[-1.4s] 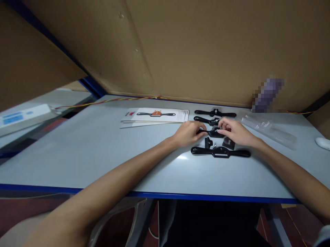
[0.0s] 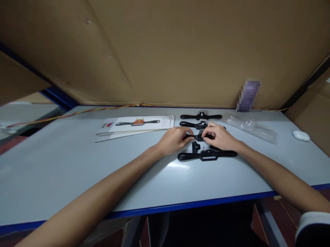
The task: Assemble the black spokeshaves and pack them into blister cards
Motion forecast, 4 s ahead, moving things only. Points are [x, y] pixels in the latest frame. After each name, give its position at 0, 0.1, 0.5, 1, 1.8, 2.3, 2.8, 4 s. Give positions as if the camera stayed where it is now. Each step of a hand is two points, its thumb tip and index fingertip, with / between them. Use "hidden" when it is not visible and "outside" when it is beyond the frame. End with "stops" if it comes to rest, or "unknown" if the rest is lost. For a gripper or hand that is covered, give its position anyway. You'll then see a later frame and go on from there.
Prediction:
slotted steel blade: hidden hidden hidden hidden hidden [201, 135] [203, 137] [198, 147]
left hand: [193, 138]/[192, 137] [193, 138]/[192, 138] [193, 138]/[192, 137] [193, 138]/[191, 137] [192, 138]/[191, 137] [193, 138]/[191, 137] [193, 137]/[192, 137] [192, 130]/[195, 129]
right hand: [203, 138]/[202, 139] [203, 138]/[202, 139] [204, 132]/[203, 134] [202, 137]/[200, 136] [202, 137]/[200, 140] [207, 134]/[200, 132] [208, 145]/[201, 145] [201, 123]/[206, 129]

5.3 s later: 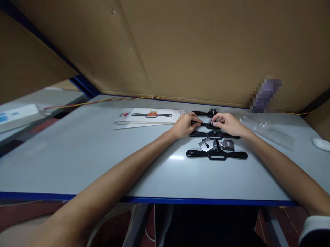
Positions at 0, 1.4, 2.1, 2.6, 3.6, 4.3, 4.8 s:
slotted steel blade: hidden hidden hidden hidden hidden [223, 125] [225, 136]
left hand: [199, 124]/[202, 125] [199, 125]/[203, 126] [199, 125]/[203, 126] [199, 125]/[203, 127] [199, 126]/[203, 127] [200, 125]/[204, 127] [204, 123]/[205, 116]
right hand: [213, 123]/[213, 123] [213, 122]/[212, 120] [211, 121]/[213, 122] [218, 127]/[211, 122] [215, 129]/[210, 133] [221, 127]/[221, 127] [220, 135]/[226, 135]

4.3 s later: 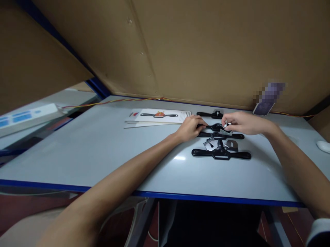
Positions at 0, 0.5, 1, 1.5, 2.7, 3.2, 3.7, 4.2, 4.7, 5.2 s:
black spokeshave: [217, 115] [217, 115] [217, 114] [216, 120] stops
slotted steel blade: [227, 126] [228, 137] stops
left hand: [204, 126]/[208, 128] [208, 124]/[208, 117] [210, 126]/[209, 119] [210, 128]/[209, 121] [210, 131]/[208, 121] stops
right hand: [225, 128]/[224, 128] [224, 136]/[230, 136] [216, 115]/[219, 116] [217, 119]/[219, 120] [217, 117]/[216, 116] [218, 118]/[215, 116] [218, 121]/[215, 117] [215, 118]/[213, 118] [214, 118]/[212, 118] [215, 121]/[213, 117]

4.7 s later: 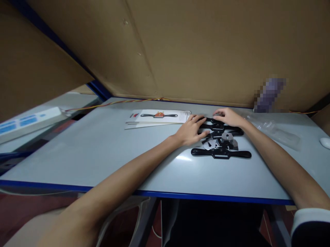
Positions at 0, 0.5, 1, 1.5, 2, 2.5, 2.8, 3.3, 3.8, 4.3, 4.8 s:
slotted steel blade: hidden hidden hidden hidden [219, 121] [219, 123] [219, 123] [221, 127] stops
left hand: [209, 131]/[207, 120] [209, 131]/[207, 120] [208, 131]/[208, 120] [208, 131]/[208, 120] [208, 130]/[208, 120] [208, 130]/[207, 120] [208, 130]/[207, 120] [207, 130]/[207, 120] [207, 130]/[207, 120] [208, 128]/[208, 119] [210, 145]/[213, 141]
right hand: [214, 117]/[212, 117] [215, 120]/[213, 115] [213, 121]/[213, 118] [215, 119]/[217, 119] [217, 106]/[220, 114] [214, 119]/[213, 120] [213, 115]/[213, 121] [212, 115]/[216, 119] [213, 122]/[215, 119] [219, 113]/[220, 113] [234, 139]/[235, 140]

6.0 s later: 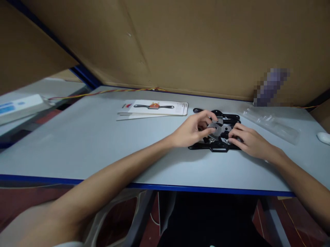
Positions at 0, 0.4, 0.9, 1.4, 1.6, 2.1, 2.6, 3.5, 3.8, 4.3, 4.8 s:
slotted steel blade: [214, 130] [222, 143] [221, 142] [220, 141] [220, 141] [220, 141] hidden hidden hidden hidden hidden
left hand: [214, 129]/[215, 123] [219, 143]/[222, 142] [222, 141]/[218, 138] [208, 130]/[205, 132] [217, 145]/[217, 137] [219, 151]/[221, 137] [217, 147]/[221, 139] [217, 146]/[219, 139] [218, 150]/[219, 139] stops
right hand: [229, 138]/[229, 141] [231, 137]/[234, 135] [231, 135]/[237, 138] [230, 136]/[229, 137] [230, 138]/[223, 137] [230, 135]/[229, 137] [227, 144]/[224, 146] [223, 143]/[224, 146] [222, 144]/[225, 149] [220, 145]/[221, 145] [223, 149]/[218, 148]

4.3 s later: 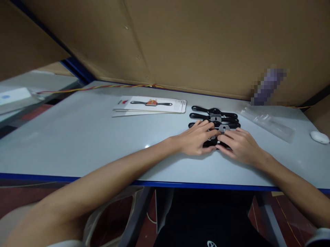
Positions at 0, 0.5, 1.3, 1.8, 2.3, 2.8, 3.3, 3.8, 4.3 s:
left hand: [215, 148]/[218, 137] [214, 148]/[218, 137] [216, 148]/[218, 136] [216, 149]/[211, 140] [216, 149]/[210, 143] [215, 148]/[217, 137] [215, 148]/[217, 137] [216, 150]/[218, 138] [218, 152]/[219, 140]
right hand: [218, 143]/[219, 143] [221, 147]/[216, 145] [226, 149]/[222, 144] [225, 143]/[225, 144] [225, 143]/[224, 145] [222, 147]/[221, 144] [220, 148]/[219, 150] [223, 147]/[213, 141] [219, 150]/[218, 147]

